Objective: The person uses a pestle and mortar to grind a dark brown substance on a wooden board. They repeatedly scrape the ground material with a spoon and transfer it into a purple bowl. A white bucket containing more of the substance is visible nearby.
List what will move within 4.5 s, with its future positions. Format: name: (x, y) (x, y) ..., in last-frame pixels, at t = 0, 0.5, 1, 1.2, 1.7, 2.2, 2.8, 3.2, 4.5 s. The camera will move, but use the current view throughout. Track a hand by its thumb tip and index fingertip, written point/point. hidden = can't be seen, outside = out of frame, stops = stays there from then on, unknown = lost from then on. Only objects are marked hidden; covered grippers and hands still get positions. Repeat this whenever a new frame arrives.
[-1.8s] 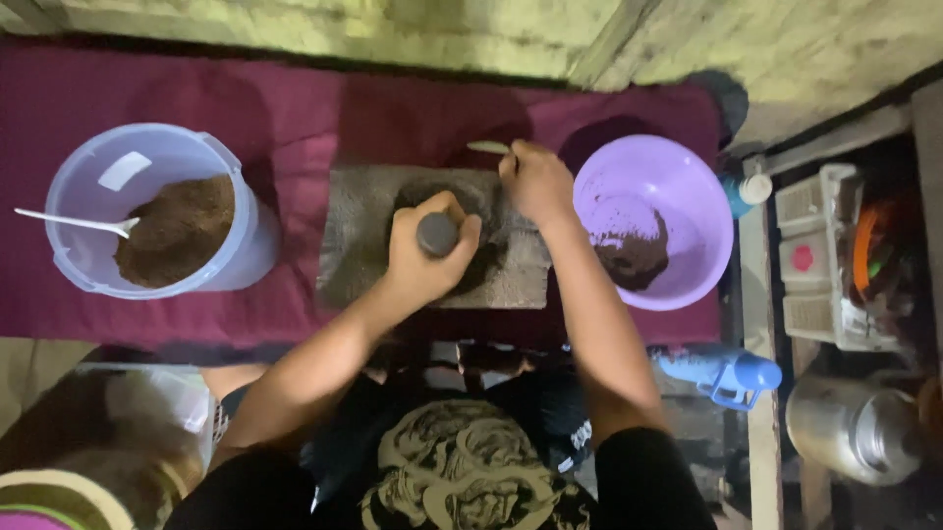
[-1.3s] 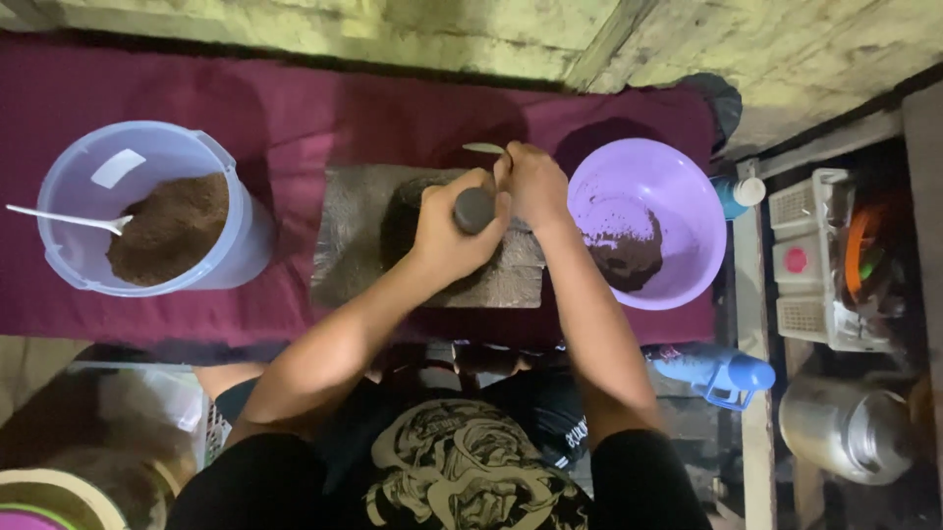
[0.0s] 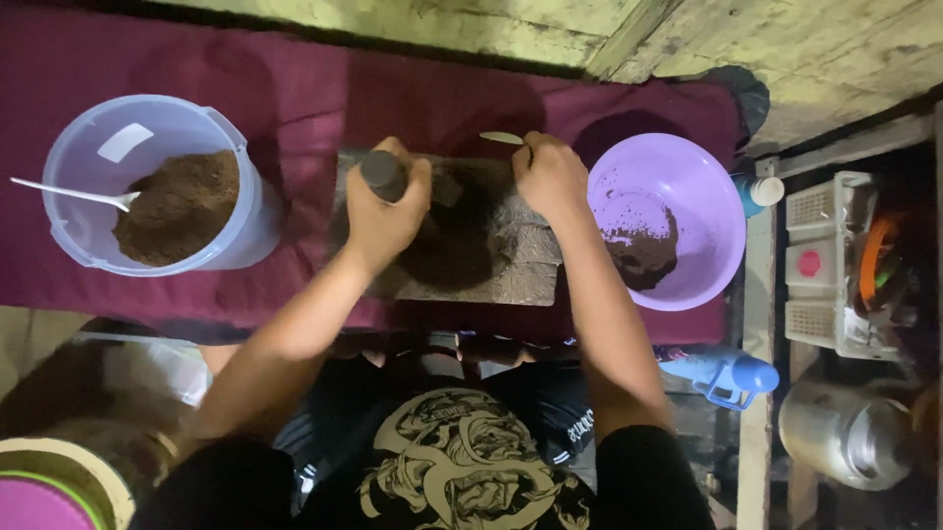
dark grey pestle: (385, 175) (434, 238) (464, 245) (447, 232) (469, 206) (451, 220) (444, 202) (451, 217) (477, 239)
left hand: (427, 165)/(423, 185) (467, 221)/(457, 240) (490, 225)/(475, 248) (481, 203)/(467, 233) (502, 187)/(489, 207) (498, 193)/(475, 224) (478, 187)/(466, 210) (489, 205)/(473, 224) (504, 230)/(481, 244)
right hand: (525, 152)/(524, 155) (523, 152)/(527, 163) (528, 151)/(530, 161) (527, 151)/(530, 161) (525, 151)/(528, 164) (527, 151)/(528, 161) (528, 151)/(527, 158) (526, 150)/(530, 162) (531, 155)/(539, 166)

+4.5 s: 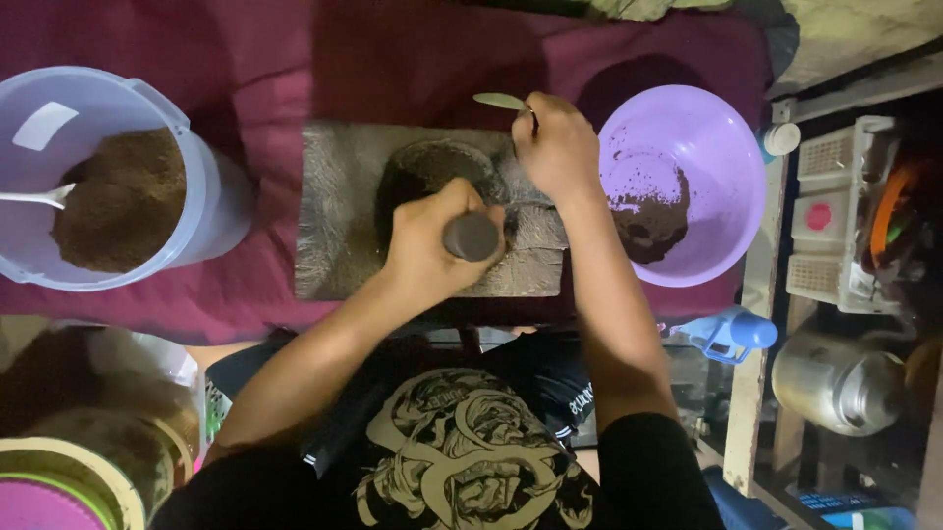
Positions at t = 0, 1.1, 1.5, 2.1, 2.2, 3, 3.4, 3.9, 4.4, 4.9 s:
dark grey pestle: (470, 237) (460, 238) (470, 283) (477, 230) (465, 241) (468, 402) (433, 364) (479, 160) (399, 107) (365, 119)
metal spoon: (520, 105) (517, 101) (519, 101) (517, 99) (519, 107) (519, 104) (517, 105) (518, 96) (535, 100) (443, 173)
left hand: (502, 225)/(474, 244) (510, 210)/(470, 237) (527, 257)/(490, 285) (522, 215)/(489, 234) (519, 219)/(485, 245) (545, 362)/(492, 397) (503, 357)/(469, 371) (511, 182)/(501, 148) outside/(405, 44) (383, 8)/(375, 26)
right hand: (529, 117)/(539, 130) (526, 114)/(538, 130) (527, 116)/(539, 132) (527, 116)/(541, 131) (526, 114)/(540, 130) (526, 114)/(538, 133) (527, 113)/(538, 131) (529, 105)/(529, 112) (549, 124)/(536, 102) (477, 192)/(462, 170)

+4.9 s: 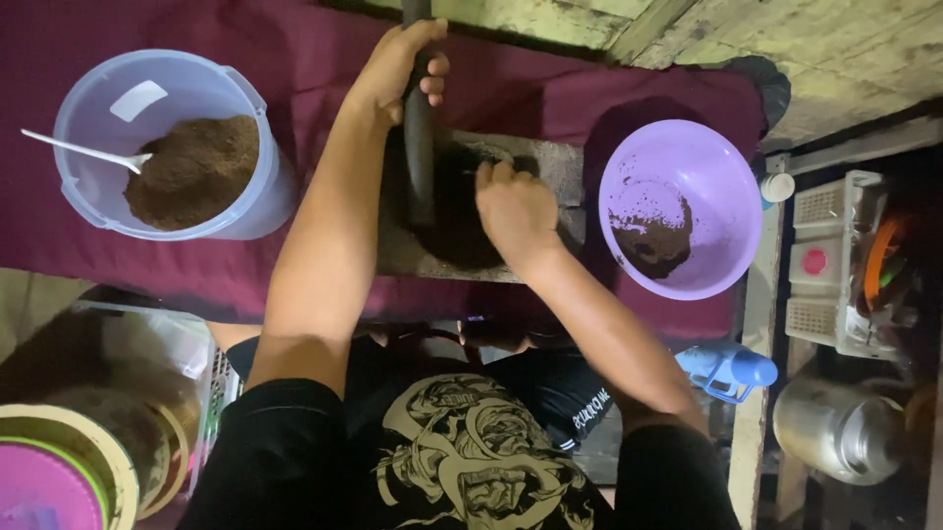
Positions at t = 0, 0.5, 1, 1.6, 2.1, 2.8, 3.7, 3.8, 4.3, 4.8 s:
metal spoon: (474, 172) (482, 199) (492, 231) (496, 187) (513, 208) (483, 178) hidden hidden hidden (491, 194)
right hand: (503, 191)/(492, 171) (494, 217)/(461, 203) (523, 231)/(519, 239) (523, 182)/(517, 188) (548, 214)/(523, 203) (521, 186)/(508, 183) (491, 208)/(479, 197) (503, 197)/(488, 190) (500, 203)/(489, 194) (521, 215)/(518, 228)

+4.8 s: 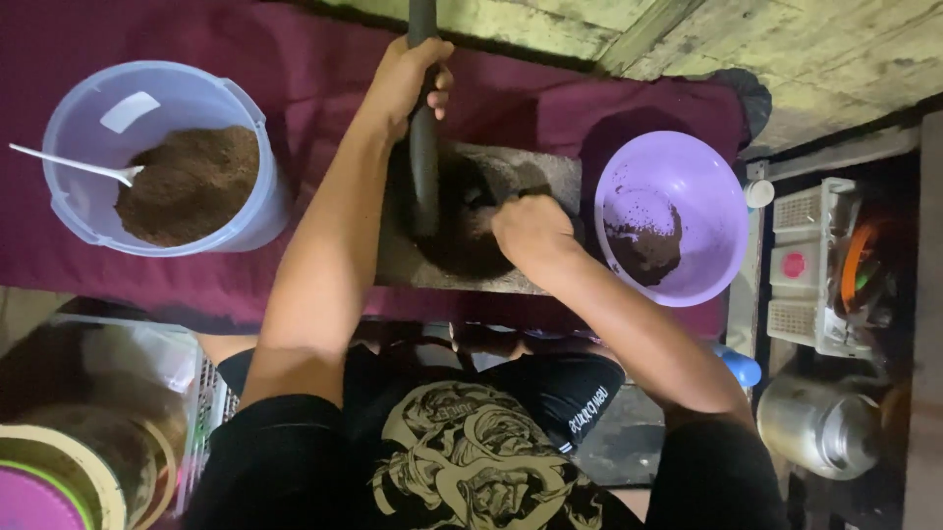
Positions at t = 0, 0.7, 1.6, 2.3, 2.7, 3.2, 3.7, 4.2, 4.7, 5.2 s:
metal spoon: (489, 203) (485, 193) (481, 235) hidden hidden hidden (487, 227) (511, 219) (505, 218) (518, 224)
right hand: (519, 223)/(516, 236) (515, 208)/(509, 206) (497, 237)/(495, 241) (468, 244)/(470, 261) (507, 206)/(513, 218) (501, 208)/(488, 220) (508, 230)/(508, 244) (494, 230)/(477, 235) (491, 237)/(471, 248) (515, 241)/(494, 254)

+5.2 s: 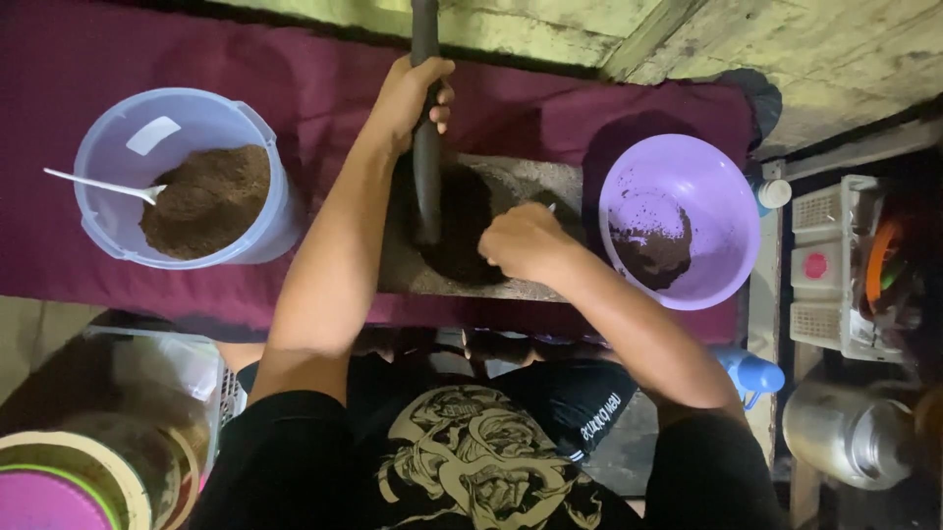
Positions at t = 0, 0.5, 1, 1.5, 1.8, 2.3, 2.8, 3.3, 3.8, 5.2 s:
dark grey pestle: (426, 127) (425, 125) (425, 125) (427, 123) (426, 127) (450, 103) (451, 164) (403, 190) (436, 186) (468, 218)
metal spoon: (522, 230) (509, 208) (511, 205) (514, 202) (541, 136) (529, 122) (528, 132) stops
left hand: (453, 64)/(435, 75) (454, 64)/(436, 74) (454, 63)/(436, 74) (456, 63)/(437, 73) (455, 62)/(438, 73) (498, 35)/(475, 68) (491, 140)/(485, 160) (451, 175)/(447, 203) (480, 180)/(476, 202) (506, 193)/(482, 222)
right hand: (518, 246)/(498, 260) (499, 222)/(490, 228) (517, 217)/(494, 216) (553, 218)/(539, 232) (575, 160)/(561, 164) (535, 119)/(537, 134) stops

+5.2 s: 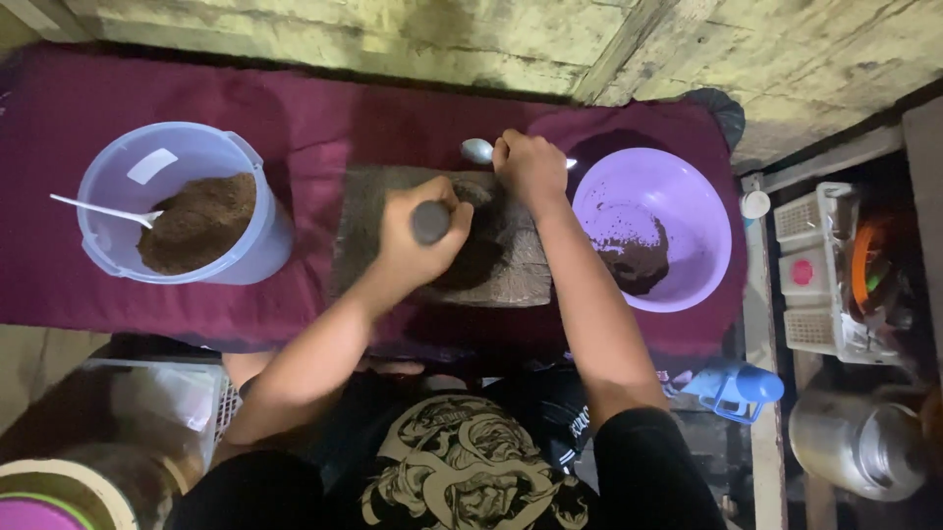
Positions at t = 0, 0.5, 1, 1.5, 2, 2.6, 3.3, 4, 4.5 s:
dark grey pestle: (430, 222) (407, 234) (417, 248) (389, 284) (391, 203) (471, 193) (414, 180) (451, 196) (453, 236)
left hand: (464, 199)/(443, 226) (458, 205)/(432, 237) (474, 219)/(450, 251) (451, 243)/(425, 279) (450, 175)/(436, 205) (505, 178)/(489, 195) (441, 170)/(433, 193) (490, 183)/(470, 206) (495, 213)/(469, 238)

